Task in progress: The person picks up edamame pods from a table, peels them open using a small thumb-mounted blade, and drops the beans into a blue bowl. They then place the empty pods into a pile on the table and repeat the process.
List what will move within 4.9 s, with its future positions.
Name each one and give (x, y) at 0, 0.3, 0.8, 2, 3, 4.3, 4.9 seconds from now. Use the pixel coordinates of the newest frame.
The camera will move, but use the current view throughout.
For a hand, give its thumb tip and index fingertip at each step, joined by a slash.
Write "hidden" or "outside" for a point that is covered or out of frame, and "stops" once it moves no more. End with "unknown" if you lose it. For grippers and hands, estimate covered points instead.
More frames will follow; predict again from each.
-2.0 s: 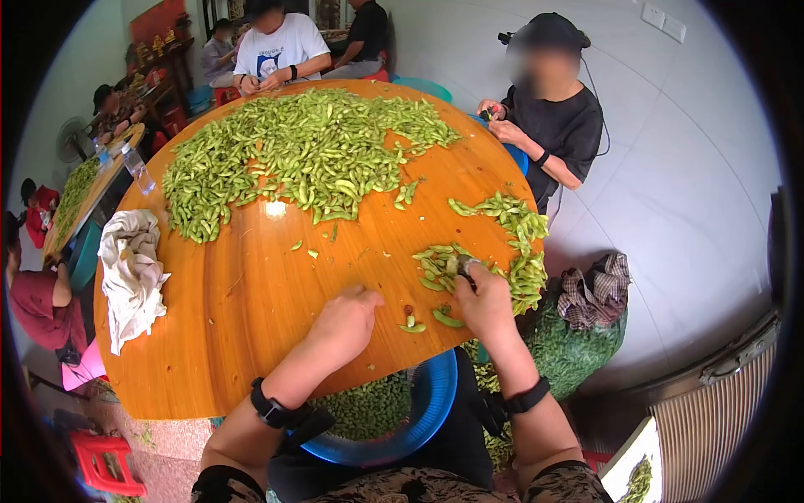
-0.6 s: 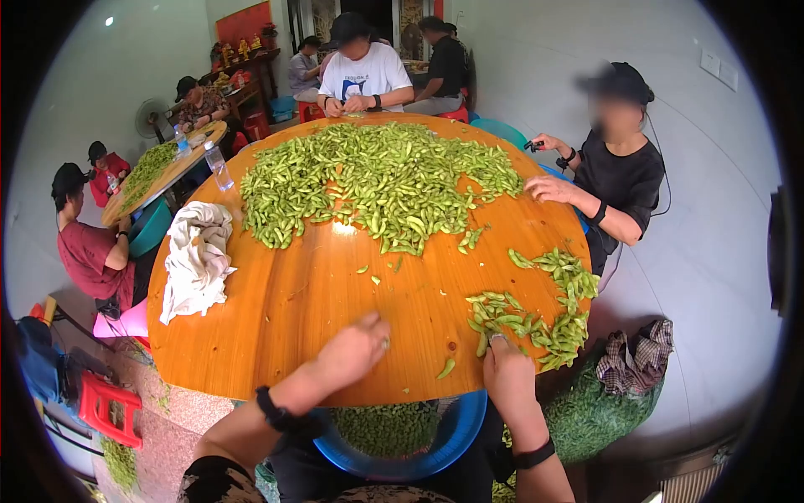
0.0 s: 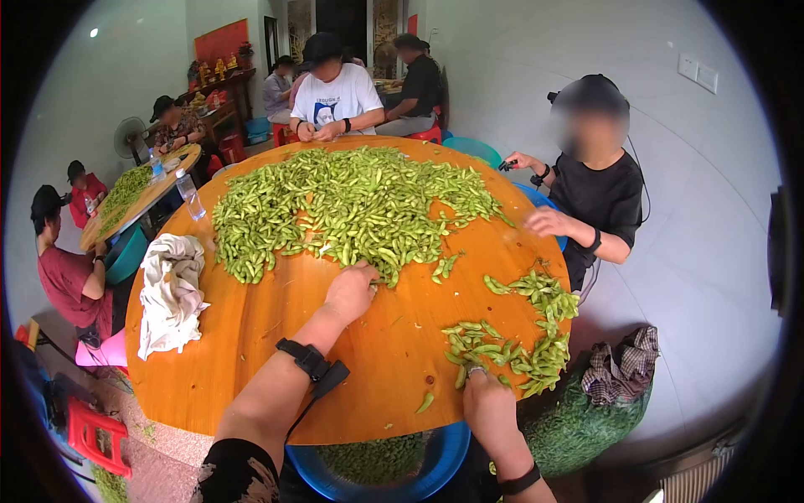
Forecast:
small blade with teal handle: (475, 371) (460, 369) (428, 384) (410, 378) (411, 378) (424, 382) (481, 379)
green edamame pod: hidden (358, 283) (403, 360) (389, 346) (386, 378) (402, 391) (462, 368)
left hand: (369, 288)/(373, 281) (361, 305)/(365, 298) (387, 373)/(410, 346) (382, 347)/(396, 339) (377, 353)/(387, 351) (397, 371)/(402, 375) (354, 413)/(364, 407)
right hand: (473, 385)/(477, 387) (456, 377)/(456, 372) (415, 370)/(412, 380) (400, 353)/(393, 353) (390, 371)/(397, 382) (405, 376)/(410, 386) (473, 377)/(483, 379)

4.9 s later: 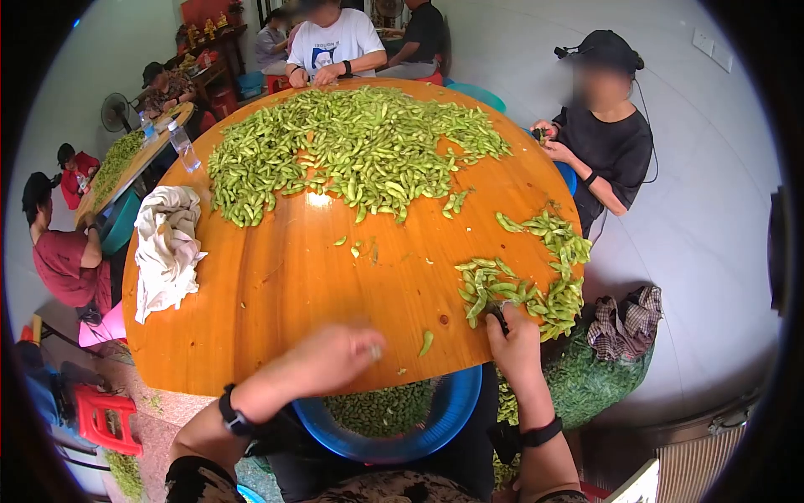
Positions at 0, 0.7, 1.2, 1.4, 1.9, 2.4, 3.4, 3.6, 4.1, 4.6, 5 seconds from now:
small blade with teal handle: (499, 319) (505, 318) (437, 335) (477, 316) (509, 321) (551, 383) (511, 359) (484, 341) (414, 326) (408, 340) (419, 349)
pile of empty pod husks: (494, 285) (494, 285) (494, 285) (494, 285) (494, 285) (569, 322) hidden hidden hidden hidden hidden
handful of edamame pods: hidden hidden hidden hidden hidden hidden (385, 257) (373, 260) (361, 262) stops
left hand: (366, 358)/(376, 351) (376, 409)/(380, 393) (338, 256)/(337, 250) (335, 242)/(335, 237) (375, 253)/(368, 234) (573, 311)/(561, 280) (374, 267)/(382, 252) (351, 264)/(358, 257) (378, 314)/(390, 291) (377, 316)/(394, 300) (377, 304)/(394, 298)
right hand: (491, 317)/(500, 319) (496, 313)/(501, 316) (433, 344)/(442, 331) (474, 323)/(482, 320) (509, 330)/(512, 331) (552, 389)/(552, 388) (510, 367)/(503, 356) (481, 347)/(476, 350) (394, 314)/(392, 326) (397, 319)/(390, 323) (402, 317)/(395, 316)

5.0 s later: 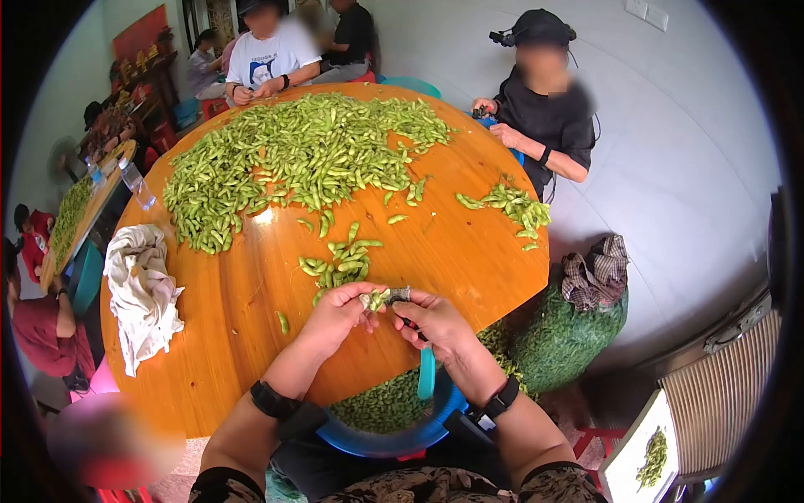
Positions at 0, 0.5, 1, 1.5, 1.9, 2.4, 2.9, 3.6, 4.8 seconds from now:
small blade with teal handle: (418, 331) (404, 312) (426, 309) (422, 305) (425, 307) (423, 315) (475, 290) (432, 306) (420, 317)
green edamame pod: (378, 299) (372, 294) (398, 283) (402, 303) (395, 314) (396, 314) (442, 263) stops
green edamame pod: hidden hidden hidden hidden hidden hidden hidden (389, 286) (451, 281)
left hand: (368, 298)/(382, 289) (365, 294)/(376, 291) (364, 301)/(377, 290) (393, 325)/(393, 280) (400, 327)/(382, 277) (400, 330)/(389, 287) (418, 391)/(427, 377) (382, 300)/(386, 277) (384, 313)/(390, 285)
right hand: (396, 305)/(388, 305) (385, 305)/(377, 305) (410, 290)/(403, 287) (397, 306)/(408, 312) (403, 312)/(414, 317) (401, 308)/(406, 312) (457, 267)/(459, 274) (409, 300)/(409, 306) (399, 305)/(398, 310)

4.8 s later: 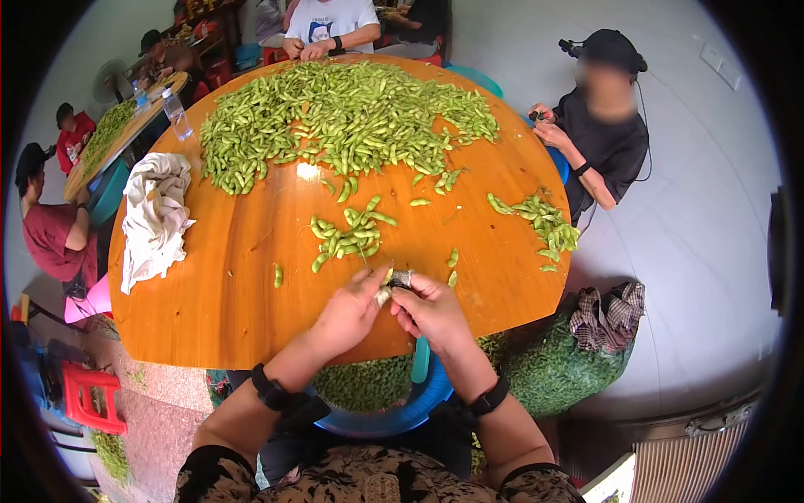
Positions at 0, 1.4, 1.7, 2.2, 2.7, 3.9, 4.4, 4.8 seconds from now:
small blade with teal handle: (412, 308) (405, 311) (403, 309) (418, 315) (466, 307) (397, 323) (400, 330) (396, 314)
green edamame pod: (387, 278) (376, 288) (372, 287) (394, 281) (439, 293) stops
green edamame pod: (278, 274) (278, 274) (278, 274) (278, 274) (278, 274) (371, 299) (367, 298) (363, 298)
left hand: (378, 294)/(391, 268) (376, 291)/(385, 292) (371, 293)/(384, 293) (379, 296)/(388, 297) (374, 370)/(374, 359) (365, 312)/(370, 290) (359, 301)/(373, 291) (364, 301)/(375, 292)
right hand: (394, 289)/(391, 295) (389, 301)/(385, 301) (383, 302)/(380, 297) (406, 293)/(400, 285) (454, 298)/(449, 297) (380, 314)/(379, 323) (383, 305)/(375, 308) (375, 308)/(370, 304)

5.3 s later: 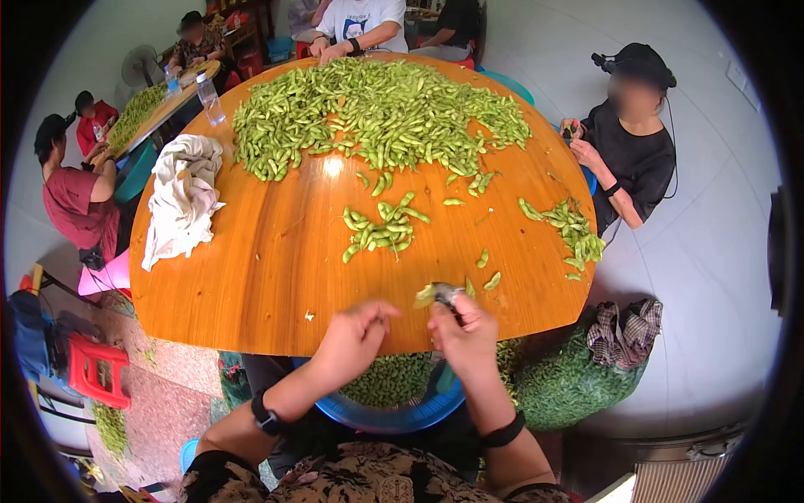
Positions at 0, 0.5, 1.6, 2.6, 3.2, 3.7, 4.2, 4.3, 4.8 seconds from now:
small blade with teal handle: (450, 312) (473, 305) (425, 318) (424, 321) (497, 303) (449, 307) (440, 307) stops
green edamame pod: (425, 296) (466, 266) (466, 266) (466, 266) (466, 266) hidden hidden hidden hidden
green edamame pod: hidden (354, 245) (397, 295) (396, 299) (490, 273) hidden hidden hidden hidden
green edamame pod: hidden hidden hidden hidden (406, 225) (423, 280) (418, 285) stops
left hand: (376, 324)/(394, 314) (351, 260)/(353, 245) (388, 300)/(405, 288) (384, 298)/(403, 296) (398, 240)/(400, 232) (416, 293)/(427, 272) (410, 297)/(422, 282) (409, 296)/(423, 283) (410, 288)/(421, 278)
right hand: (436, 307)/(432, 299) (464, 303)/(459, 296) (409, 303)/(403, 308) (406, 316)/(400, 308) (489, 294)/(484, 297) (434, 294)/(426, 297) (425, 300)/(418, 299) stops

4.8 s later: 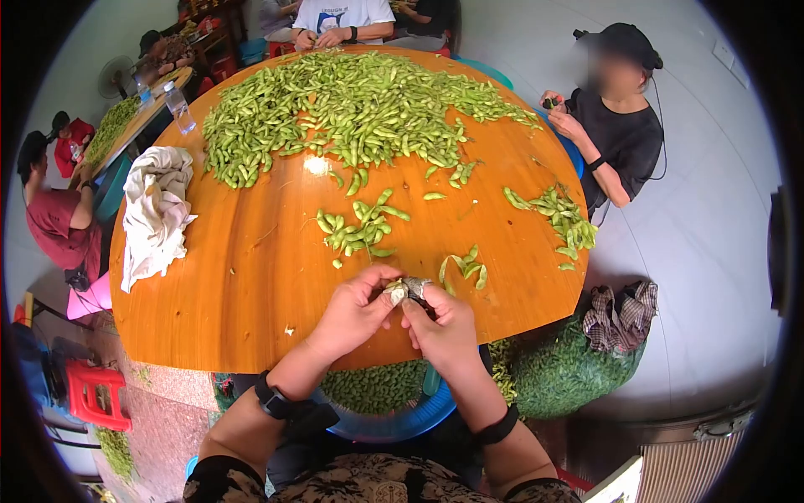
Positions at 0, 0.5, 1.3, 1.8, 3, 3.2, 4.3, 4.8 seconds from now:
small blade with teal handle: (425, 309) (460, 316) (438, 312) (436, 316) (430, 315) (433, 310) (429, 314) (424, 317)
green edamame pod: (397, 289) (430, 296) hidden hidden hidden hidden hidden hidden
green edamame pod: hidden hidden (412, 284) (412, 291) (400, 292) stops
left hand: (392, 294)/(404, 282) (379, 338)/(393, 318) (403, 298)/(410, 277) (401, 304)/(410, 284) (403, 293)/(411, 273) (398, 297)/(412, 271) (392, 287)/(409, 272) (400, 289)/(412, 276)
right hand: (406, 301)/(400, 302) (442, 314)/(439, 299) (422, 300)/(412, 298) (419, 309)/(412, 309) (414, 312)/(411, 309) (420, 309)/(412, 306) (415, 295)/(408, 297) (414, 299)/(407, 300)

